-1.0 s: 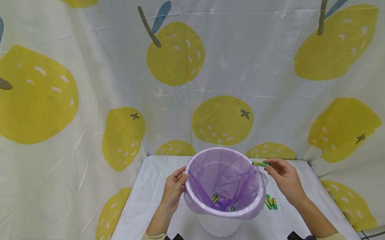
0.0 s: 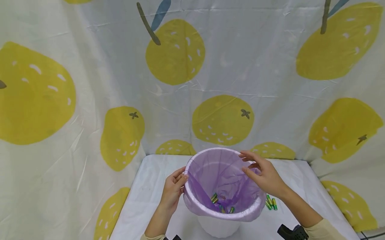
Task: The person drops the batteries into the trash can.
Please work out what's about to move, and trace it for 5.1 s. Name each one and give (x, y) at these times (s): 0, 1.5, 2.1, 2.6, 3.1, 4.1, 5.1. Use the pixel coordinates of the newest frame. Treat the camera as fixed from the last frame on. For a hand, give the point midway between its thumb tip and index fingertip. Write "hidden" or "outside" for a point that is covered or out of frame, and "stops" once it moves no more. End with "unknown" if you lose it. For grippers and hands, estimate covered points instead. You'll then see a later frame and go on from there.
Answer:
green and gold battery: (274, 204) (274, 204) (274, 204) (274, 204) (274, 204) (276, 204) (283, 203)
right hand: (245, 162) (279, 171) (282, 181) (283, 188) (283, 195) (284, 206) (290, 205)

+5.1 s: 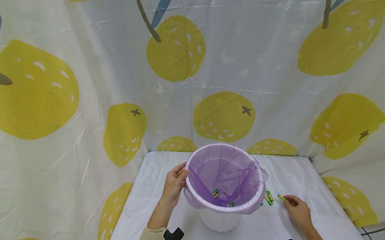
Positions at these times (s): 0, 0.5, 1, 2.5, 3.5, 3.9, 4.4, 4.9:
green and gold battery: (283, 199) (285, 195) (283, 189) (279, 177) (276, 167) (275, 164) (268, 160) (255, 157)
right hand: (290, 201) (292, 197) (290, 190) (285, 178) (284, 169) (283, 166) (276, 162) (263, 158)

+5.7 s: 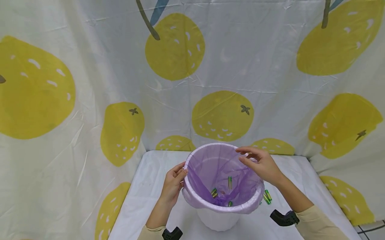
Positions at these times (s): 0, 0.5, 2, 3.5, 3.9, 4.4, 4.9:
green and gold battery: (230, 181) (217, 202) stops
right hand: (244, 156) (248, 159) (270, 164) (273, 177) (272, 179) (268, 184) (267, 188)

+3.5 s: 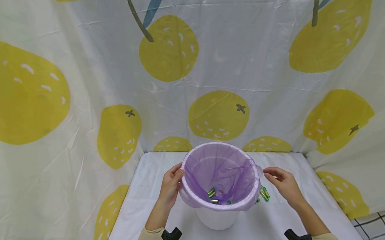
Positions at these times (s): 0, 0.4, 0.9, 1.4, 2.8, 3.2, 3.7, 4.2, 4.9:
green and gold battery: hidden hidden hidden hidden (256, 200) (260, 199) (263, 198) (265, 196) (269, 187)
right hand: (269, 174) (268, 177) (265, 181) (263, 185) (260, 203) (266, 201) (269, 200) (273, 197) (276, 188)

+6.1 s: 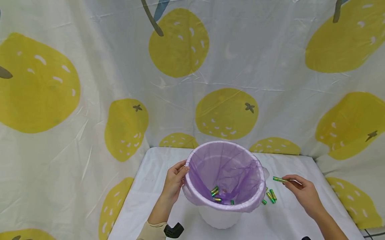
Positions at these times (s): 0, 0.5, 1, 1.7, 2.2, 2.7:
green and gold battery: (280, 179) (279, 173) (273, 163) (254, 155) (241, 154) hidden
right hand: (289, 182) (289, 175) (283, 166) (265, 157) (251, 154) (248, 154)

